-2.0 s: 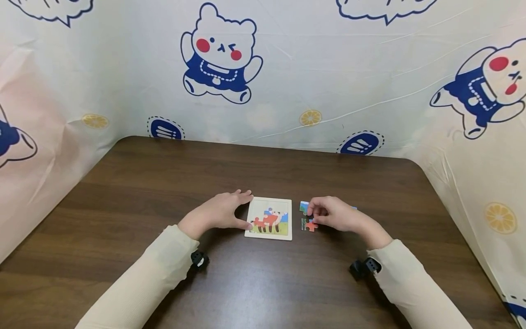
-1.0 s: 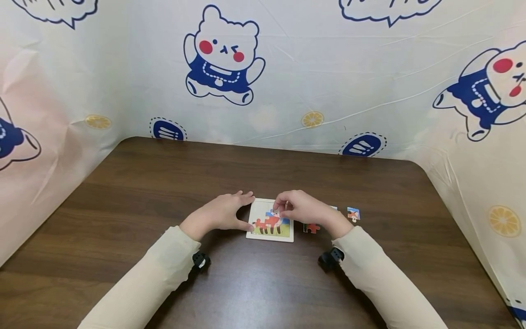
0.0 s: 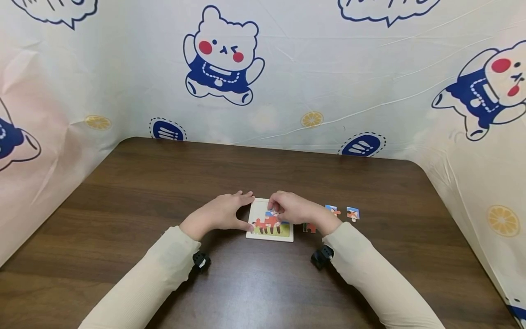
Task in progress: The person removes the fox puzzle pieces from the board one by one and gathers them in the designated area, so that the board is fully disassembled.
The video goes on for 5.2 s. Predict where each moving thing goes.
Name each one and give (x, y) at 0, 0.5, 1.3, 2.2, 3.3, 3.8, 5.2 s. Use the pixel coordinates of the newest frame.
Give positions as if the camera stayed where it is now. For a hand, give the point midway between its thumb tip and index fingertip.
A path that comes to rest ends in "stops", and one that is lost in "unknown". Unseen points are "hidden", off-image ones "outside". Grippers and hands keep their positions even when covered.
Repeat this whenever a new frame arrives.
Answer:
orange and blue fox body puzzle piece: (272, 218) (273, 216) (271, 217) (295, 215) (329, 227) stops
right hand: (266, 215) (264, 213) (262, 211) (287, 208) (323, 220) (323, 220) (274, 219)

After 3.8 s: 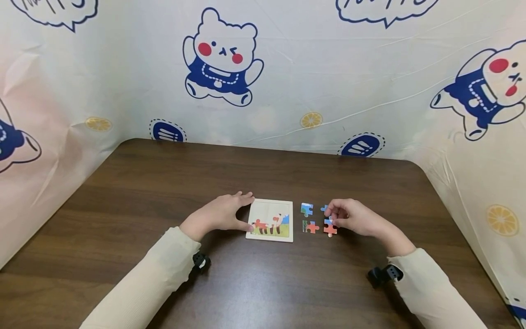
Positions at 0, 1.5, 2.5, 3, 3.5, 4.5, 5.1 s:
white and blue fox face puzzle piece: (283, 219) (283, 219) (283, 219) (284, 217) (301, 215) (343, 222) (356, 233)
right hand: (322, 220) (273, 220) (273, 219) (275, 216) (292, 215) (336, 222) (348, 233)

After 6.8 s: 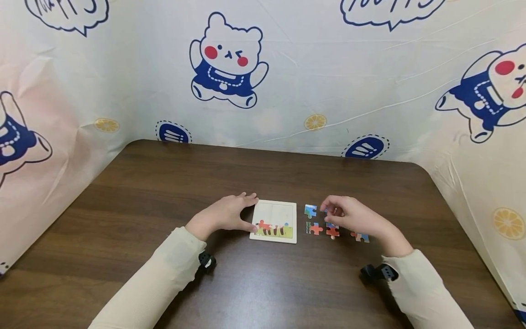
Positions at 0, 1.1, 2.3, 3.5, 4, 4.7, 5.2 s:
orange and green fox tail puzzle piece: (261, 228) (261, 228) (262, 226) (267, 221) (284, 221) (306, 229) (314, 243)
right hand: (316, 217) (258, 223) (257, 226) (260, 218) (277, 217) (300, 226) (309, 239)

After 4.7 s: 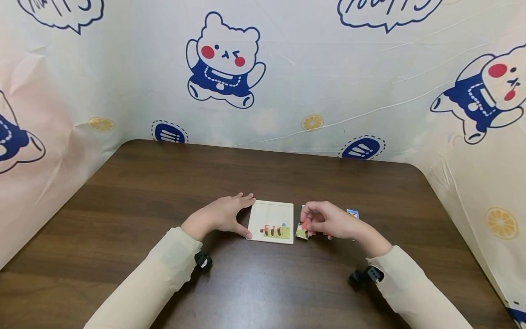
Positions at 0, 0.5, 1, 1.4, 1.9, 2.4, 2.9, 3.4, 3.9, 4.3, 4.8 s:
orange and green fox tail puzzle piece: (303, 229) (311, 244) (313, 246) stops
green puzzle piece with fox legs: (271, 231) (271, 231) (271, 231) (271, 231) (271, 231) (271, 231) (271, 231) (271, 231) (272, 232) (282, 232) (300, 231)
right hand: (297, 226) (306, 240) (305, 243) (303, 235) (276, 228) (269, 230) (269, 231) (267, 230) (268, 229) (280, 228) (298, 228)

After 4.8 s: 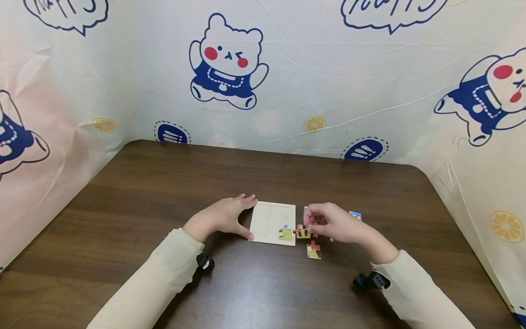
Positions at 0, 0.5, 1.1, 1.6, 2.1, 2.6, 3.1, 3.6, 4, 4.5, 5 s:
green puzzle piece with fox legs: (302, 232) (320, 237) (335, 251) (336, 256) stops
right hand: (300, 229) (317, 234) (332, 249) (331, 252) (333, 247) (306, 235) (282, 231) (277, 236) (276, 239) (275, 236) (275, 233)

